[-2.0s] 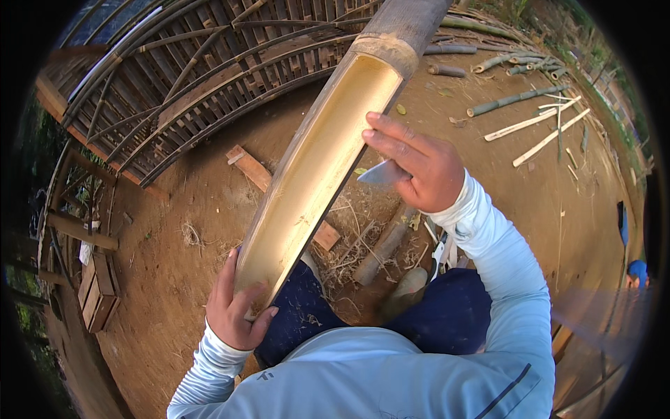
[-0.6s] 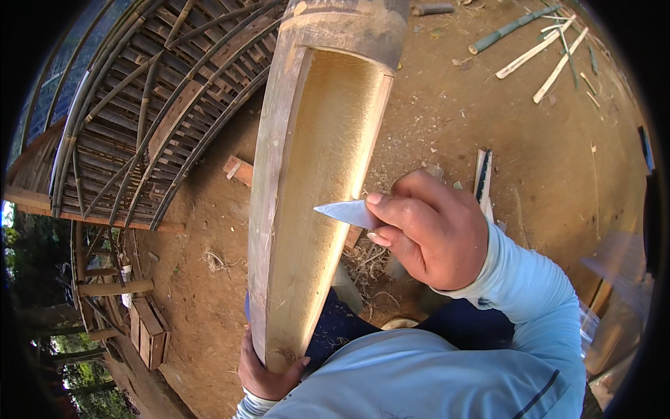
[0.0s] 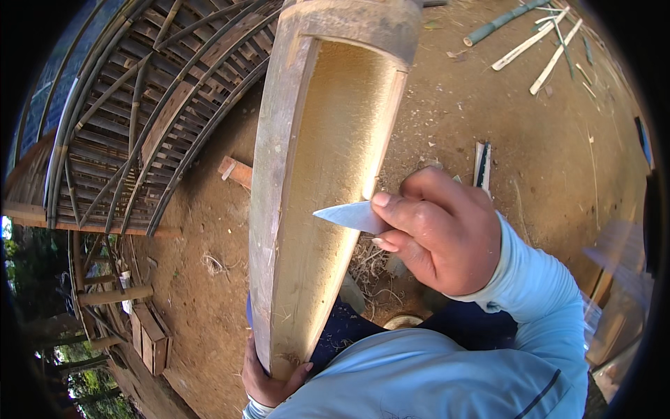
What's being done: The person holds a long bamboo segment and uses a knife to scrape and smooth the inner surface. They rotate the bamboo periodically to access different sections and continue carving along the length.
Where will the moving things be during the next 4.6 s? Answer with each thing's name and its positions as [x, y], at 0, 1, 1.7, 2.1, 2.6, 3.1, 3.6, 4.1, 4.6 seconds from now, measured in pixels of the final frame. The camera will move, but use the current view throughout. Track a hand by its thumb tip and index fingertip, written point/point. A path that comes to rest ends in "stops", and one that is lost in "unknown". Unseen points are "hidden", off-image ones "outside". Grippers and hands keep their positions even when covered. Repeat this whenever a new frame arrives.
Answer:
small knife with dark handle: [364, 217] [399, 152] [390, 157] [414, 96] [409, 121] [410, 120] [406, 132] [416, 83] [415, 139]
right hand: [401, 213]/[392, 179] [429, 159]/[432, 142] [414, 175]/[411, 149] [413, 163]/[420, 142] [431, 134]/[434, 113] [428, 133]/[434, 120] [425, 144]/[432, 126] [422, 125]/[426, 103] [427, 158]/[434, 137]

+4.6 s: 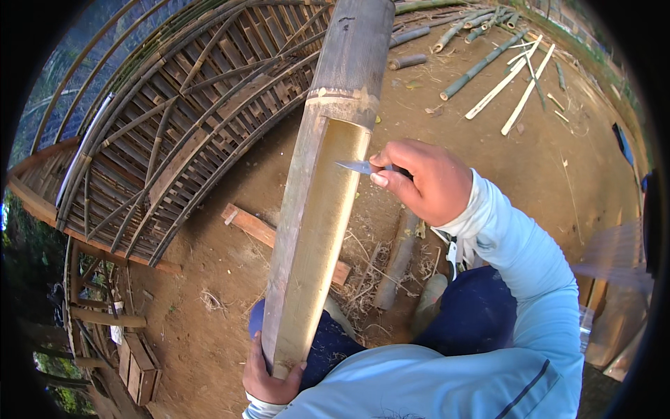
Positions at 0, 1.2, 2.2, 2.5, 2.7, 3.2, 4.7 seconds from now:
long bamboo segment with cut-out openings: [317, 215] [323, 205] [305, 208] [319, 208] [318, 212] [314, 221] [299, 219]
small knife with dark handle: [373, 169] [435, 167] [351, 214] [353, 218] [355, 213] [358, 217] [377, 199]
left hand: [302, 368]/[254, 336] [302, 368]/[256, 323] [294, 369]/[255, 325] [286, 370]/[231, 315] outside/[223, 332] unknown
right hand: [380, 178]/[386, 167] [404, 176]/[412, 152] [324, 224]/[312, 184] [324, 226]/[314, 197] [320, 229]/[313, 208] [325, 241]/[325, 221] [356, 230]/[347, 192]

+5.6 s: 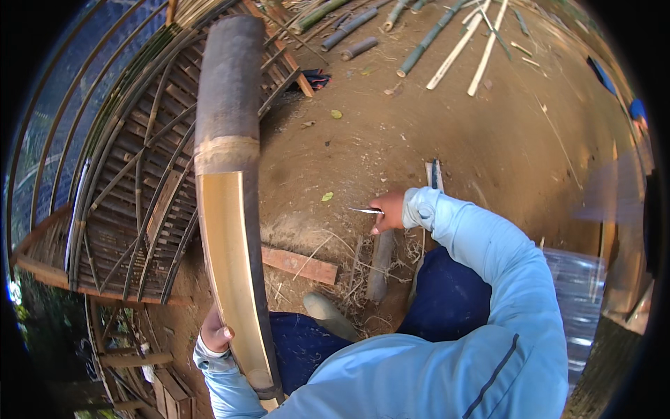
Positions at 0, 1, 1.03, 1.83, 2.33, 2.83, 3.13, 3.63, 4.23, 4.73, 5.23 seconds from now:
long bamboo segment with cut-out openings: [228, 236] [247, 242] stops
small knife with dark handle: [372, 212] [396, 199] stops
left hand: [228, 331]/[242, 296] [241, 331]/[246, 281] stops
right hand: [375, 234]/[376, 215] [399, 222]/[403, 201] stops

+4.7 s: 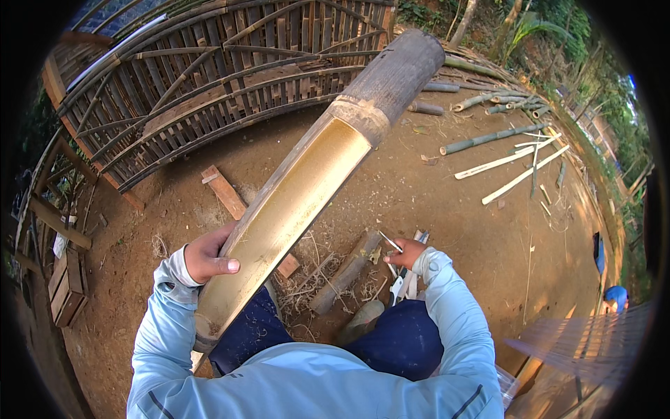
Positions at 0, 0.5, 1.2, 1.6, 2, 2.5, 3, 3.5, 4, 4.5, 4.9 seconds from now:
long bamboo segment with cut-out openings: [290, 198] [291, 198] [290, 206] [290, 207] [291, 207] [291, 207] [291, 207] [288, 218] [281, 212] [277, 236] [255, 261]
left hand: [239, 268]/[254, 228] [239, 270]/[254, 229] [243, 264]/[257, 228] [244, 263]/[257, 226] [244, 262]/[257, 225] [245, 262]/[257, 225] [243, 262]/[256, 228] [227, 243]/[250, 217] [294, 308]/[297, 239] [271, 338]/[263, 280] [253, 352]/[243, 300]

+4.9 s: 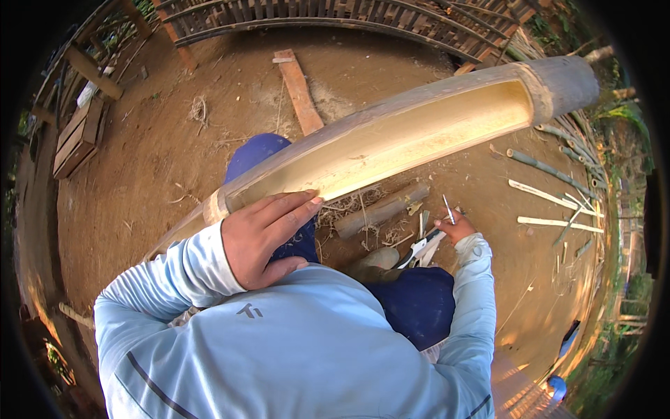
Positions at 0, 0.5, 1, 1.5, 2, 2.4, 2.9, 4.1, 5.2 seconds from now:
long bamboo segment with cut-out openings: [335, 159] [264, 199] [244, 208] [229, 198] [230, 157] [238, 139] [301, 13] [296, 13] outside
small knife with dark handle: [449, 212] [504, 196] [564, 143] [533, 124] [493, 172] [480, 203] [484, 183] [481, 195] [471, 128]
left hand: [294, 263]/[318, 198] [158, 213]/[173, 202] [159, 258]/[194, 264] [166, 245]/[170, 236] [121, 182]/[129, 173] [128, 149]/[142, 129] unknown
right hand: [436, 224]/[442, 210] [492, 181]/[496, 175] [579, 128]/[571, 115] [546, 86]/[540, 93] [512, 142]/[501, 153] [503, 180]/[491, 184] [463, 170]/[477, 175] [462, 186]/[468, 179] [436, 130]/[466, 111]

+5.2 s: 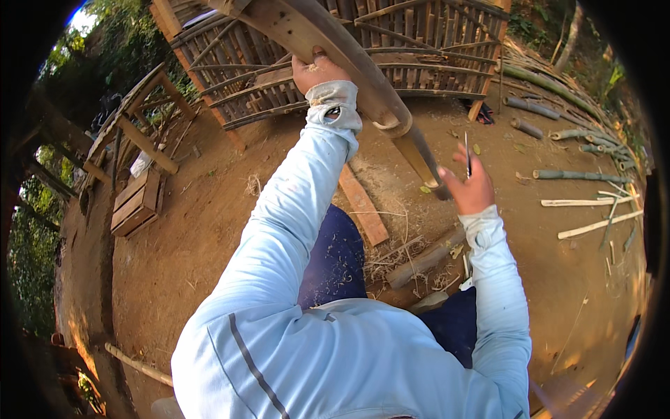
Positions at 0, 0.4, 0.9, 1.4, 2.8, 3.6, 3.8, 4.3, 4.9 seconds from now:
long bamboo segment with cut-out openings: [351, 68] [443, 64] [489, 103] [536, 118] [547, 172] [421, 201] [390, 214] [363, 222] [351, 255]
small knife with dark handle: [468, 159] [475, 49] [544, 78] [584, 104] hidden hidden hidden hidden hidden
left hand: [315, 48]/[308, 42] [415, 0]/outside [309, 94]/[312, 103] [244, 250]/[243, 252] [306, 196]/[318, 157] [262, 274]/[283, 226] [251, 270]/[269, 218] [177, 268]/[180, 248] [204, 319]/[188, 267]
right hand: [441, 170]/[462, 147] [441, 60]/[479, 35] [521, 63]/[533, 54] [562, 101]/[583, 104] [598, 183]/[595, 190] [474, 186]/[470, 189] [474, 188]/[472, 192] [467, 195]/[459, 193] [457, 201]/[450, 200]

